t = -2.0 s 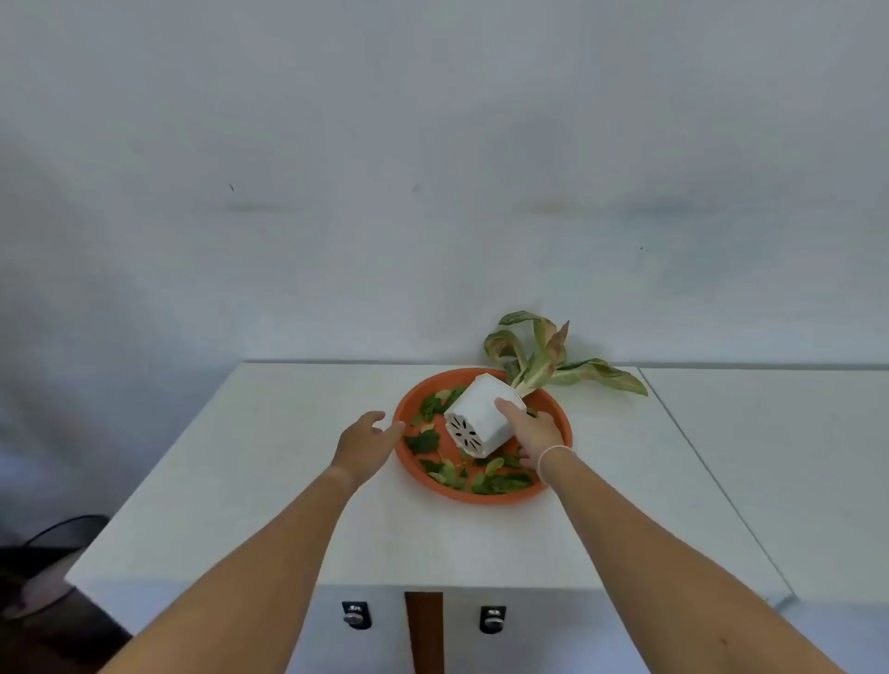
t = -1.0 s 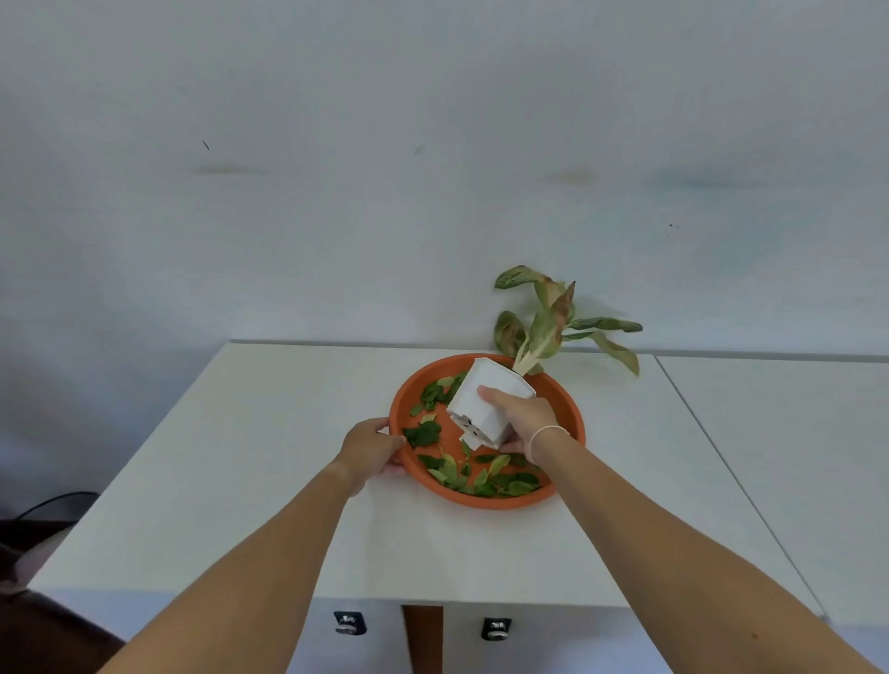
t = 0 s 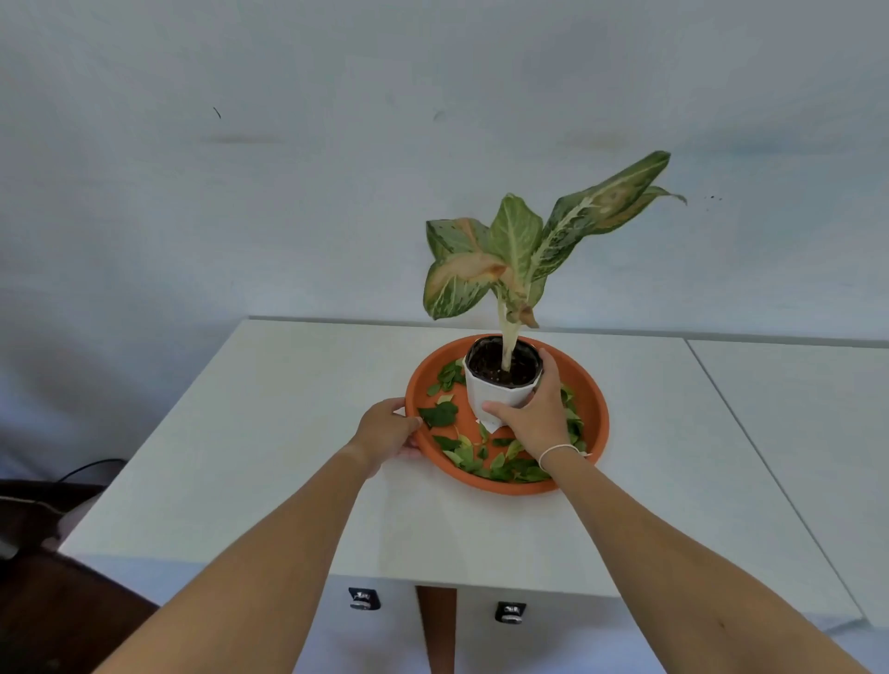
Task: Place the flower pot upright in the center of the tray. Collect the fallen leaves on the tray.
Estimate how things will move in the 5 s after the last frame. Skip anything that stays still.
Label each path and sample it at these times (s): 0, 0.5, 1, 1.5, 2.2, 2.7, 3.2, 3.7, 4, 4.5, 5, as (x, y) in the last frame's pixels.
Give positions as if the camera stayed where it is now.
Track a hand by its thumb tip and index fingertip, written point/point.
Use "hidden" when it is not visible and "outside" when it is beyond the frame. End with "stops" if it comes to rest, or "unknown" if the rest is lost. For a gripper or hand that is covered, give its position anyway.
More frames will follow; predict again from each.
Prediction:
handful of green leaves: (453, 439) (453, 439) (453, 439) (453, 439) (476, 448) (471, 454) (454, 424) (446, 429) (449, 430) (459, 434) (470, 438)
handful of green leaves: (517, 466) (517, 466) (517, 466) (517, 466) (518, 457) (523, 463) (555, 446) (566, 450) (577, 462) (545, 459) (518, 457)
left hand: (418, 420)/(418, 406) (418, 422)/(420, 405) (417, 420)/(412, 401) (480, 462)/(451, 393) (470, 453)/(463, 455) (451, 440)/(464, 458) (455, 421)/(468, 418) (443, 411)/(453, 416) (455, 394)/(460, 415) (471, 418)/(458, 447) (464, 450)/(458, 458)
right hand: (481, 408)/(533, 350) (483, 418)/(528, 353) (496, 421)/(550, 351) (510, 472)/(549, 398) (521, 463)/(507, 436) (535, 457)/(524, 461) (539, 436)/(541, 427) (564, 435)/(560, 423) (563, 407)/(570, 432) (528, 431)/(552, 461) (501, 463)/(526, 456)

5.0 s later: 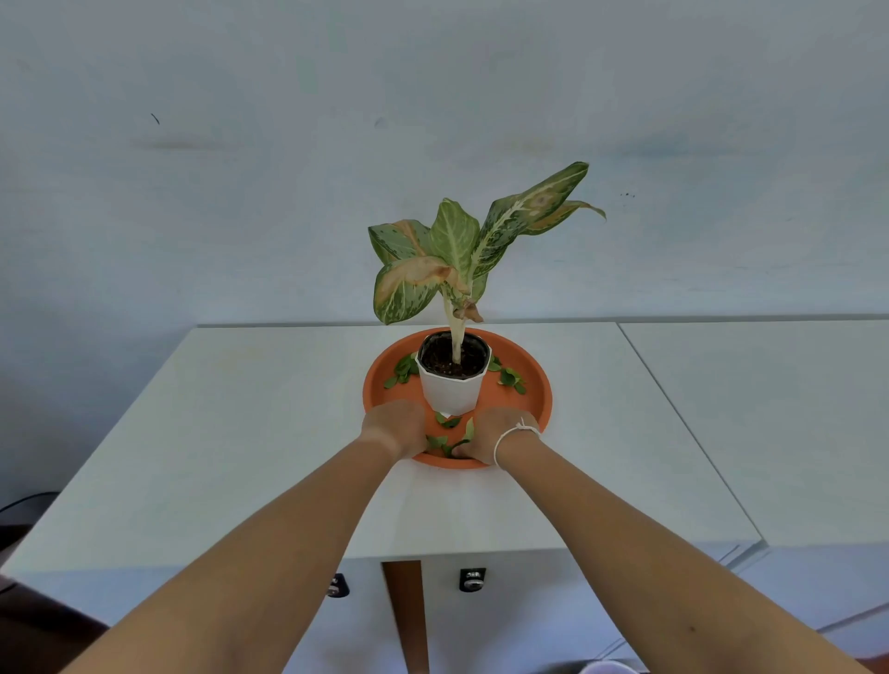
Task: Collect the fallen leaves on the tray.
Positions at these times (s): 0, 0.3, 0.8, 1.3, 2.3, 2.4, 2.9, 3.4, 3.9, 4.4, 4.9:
handful of green leaves: (423, 418) (429, 419) (411, 418) (406, 424) hidden hidden hidden hidden hidden (446, 415) (440, 414)
handful of green leaves: (469, 432) (469, 435) (511, 423) (511, 414) (486, 420) (485, 421) (474, 422) (503, 414) (509, 421) (486, 417) (478, 417)
left hand: (420, 433)/(415, 439) (429, 415)/(419, 433) (403, 403)/(421, 418) (406, 404)/(409, 412) (418, 433)/(406, 431) (414, 419)/(410, 427) (411, 392)/(406, 395) (406, 398)/(408, 412) (442, 408)/(432, 425) (450, 415)/(440, 415) (426, 402)/(431, 419)
right hand: (456, 443)/(480, 435) (472, 434)/(486, 444) (499, 406)/(498, 406) (503, 400)/(510, 398) (485, 424)/(497, 426) (484, 423)/(496, 428) (491, 415)/(489, 438) (496, 389)/(502, 404) (498, 414)/(498, 410) (491, 410)/(485, 423) (474, 418)/(481, 424)

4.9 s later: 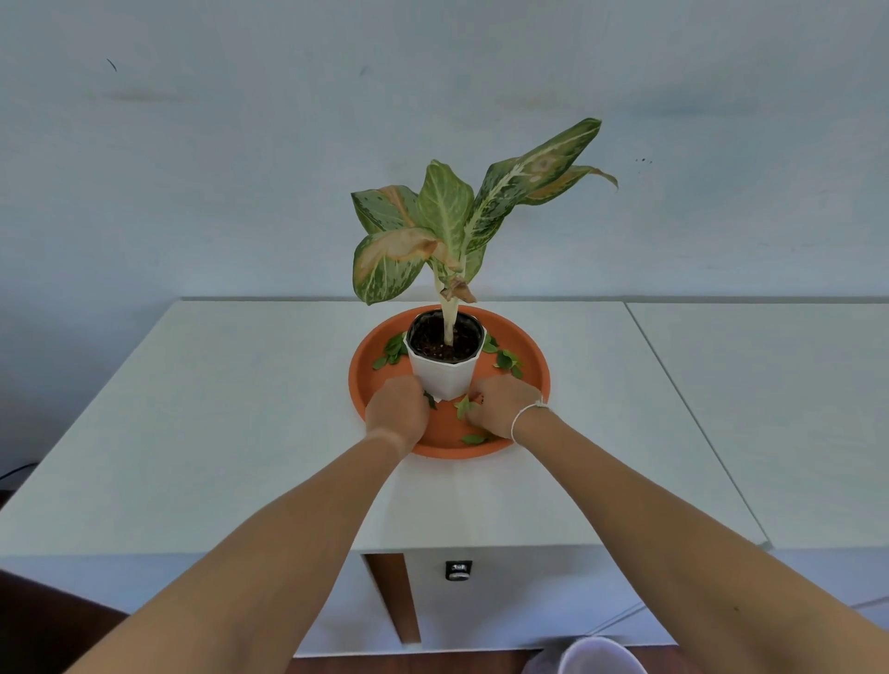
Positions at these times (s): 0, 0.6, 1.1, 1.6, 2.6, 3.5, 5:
handful of green leaves: (428, 400) (424, 398) (426, 397) hidden hidden hidden (535, 462)
handful of green leaves: (467, 406) (476, 402) (471, 410) (466, 407) (514, 403) (495, 412) (634, 459)
left hand: (415, 386)/(420, 404) (409, 385)/(417, 403) (416, 378)/(419, 397) (412, 385)/(416, 399) (394, 364)/(387, 391) (384, 384)/(383, 396) (539, 431)/(550, 443)
right hand: (465, 404)/(473, 410) (478, 393)/(490, 417) (454, 429)/(485, 417) (466, 410)/(481, 427) (494, 394)/(500, 388) (485, 416)/(497, 418) (621, 440)/(649, 467)

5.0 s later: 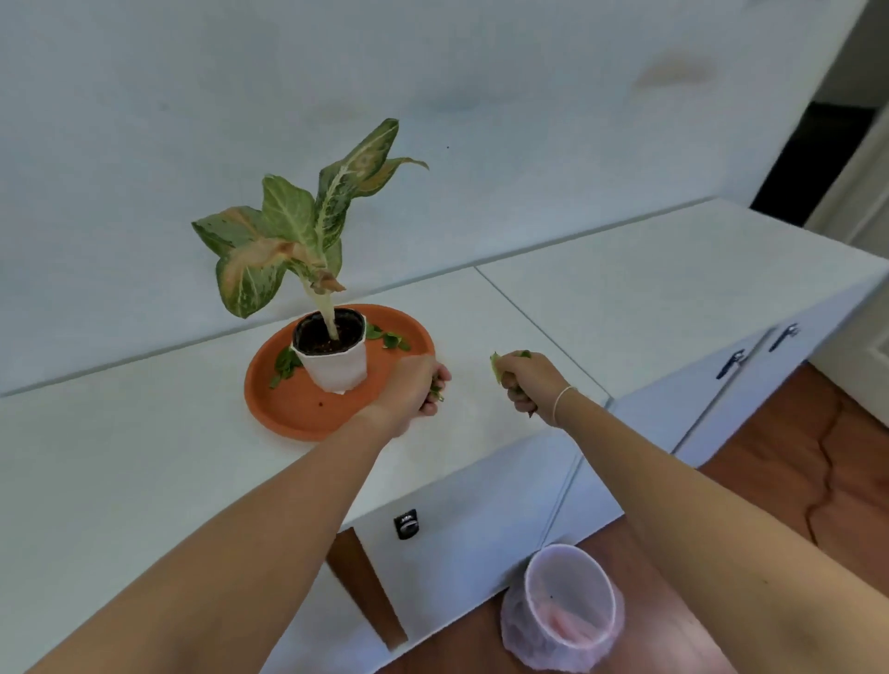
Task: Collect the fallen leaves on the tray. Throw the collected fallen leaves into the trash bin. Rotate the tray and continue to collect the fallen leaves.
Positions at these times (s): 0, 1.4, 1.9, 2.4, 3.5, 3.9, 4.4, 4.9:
handful of green leaves: (433, 391) (597, 568) (595, 560) (595, 560) (595, 560) hidden hidden hidden
handful of green leaves: (510, 372) (593, 612) (585, 594) (585, 594) (585, 594) hidden hidden hidden
left hand: (435, 377)/(445, 380) (582, 562)/(592, 570) (571, 549)/(584, 569) (566, 563)/(561, 556) (610, 534)/(602, 528) (723, 358)/(717, 353) (500, 350)/(496, 337) (318, 445)/(318, 420)
right hand: (497, 363)/(520, 371) (597, 592)/(600, 596) (608, 564)/(592, 590) (603, 608)/(596, 590) (649, 572)/(640, 564) (771, 363)/(754, 363) (568, 301)/(561, 309) (414, 399)/(412, 392)

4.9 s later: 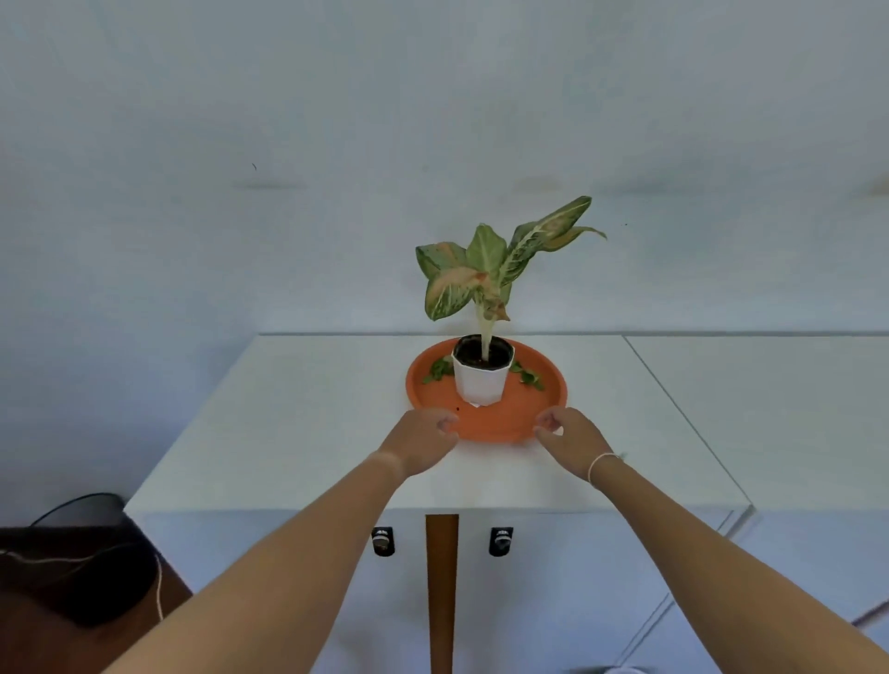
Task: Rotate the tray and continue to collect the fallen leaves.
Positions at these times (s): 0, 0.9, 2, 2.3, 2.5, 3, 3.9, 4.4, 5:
left hand: (454, 432)/(457, 415) (445, 416)/(435, 421) (418, 412)/(413, 401) (408, 412)/(417, 396) (419, 417)/(419, 394) (458, 425)/(434, 404) (451, 418)/(432, 398) (440, 418)/(434, 396) (458, 408)/(460, 397)
right hand: (538, 426)/(536, 421) (563, 404)/(556, 403) (530, 420)/(526, 425) (550, 416)/(547, 418) (550, 427)/(546, 425) (531, 438)/(529, 436) (539, 438)/(533, 434) (559, 433)/(552, 428) (538, 410)/(547, 379)

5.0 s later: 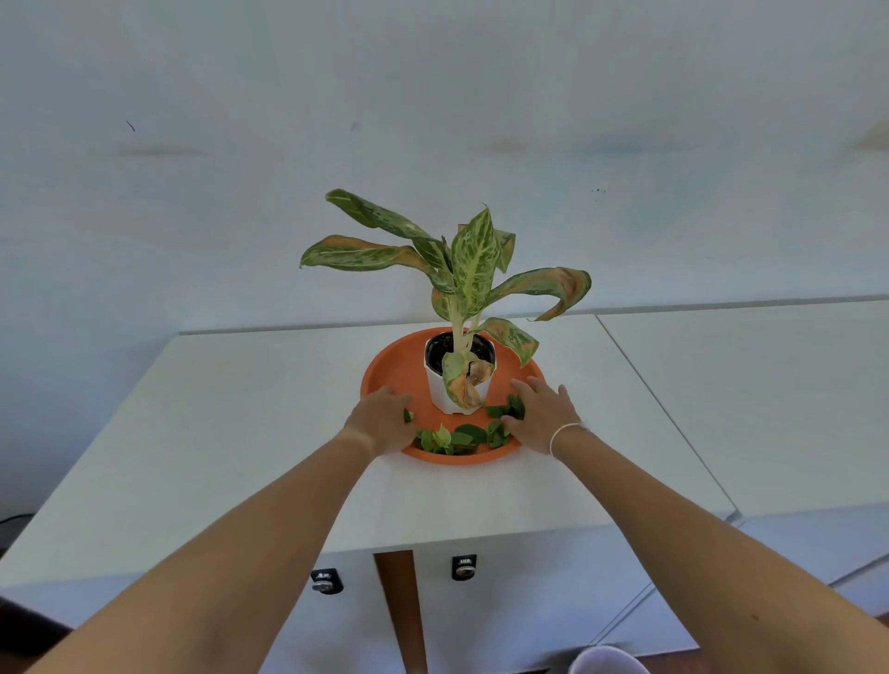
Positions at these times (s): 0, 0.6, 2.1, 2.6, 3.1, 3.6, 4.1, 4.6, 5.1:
small bunch of green leaves: (432, 438) (442, 439) (421, 409) (401, 411) (413, 409) (408, 411) (432, 424) (456, 437) (457, 436)
small bunch of green leaves: (500, 424) (484, 427) (496, 414) (512, 410) (511, 408) (514, 404) (506, 412) (490, 429) (479, 430)
left hand: (410, 418)/(413, 402) (431, 424)/(416, 451) (421, 405)/(434, 402) (396, 400)/(396, 404) (414, 387)/(424, 400) (403, 378)/(409, 401) (424, 403)/(437, 415) (462, 445)/(438, 444) (446, 416)/(436, 429)
right hand: (502, 414)/(512, 375) (489, 422)/(491, 419) (488, 409)/(476, 394) (512, 407)/(509, 402) (495, 396)/(508, 400) (500, 396)/(495, 394) (484, 382)/(504, 404) (480, 440)/(476, 428) (478, 429)/(477, 432)

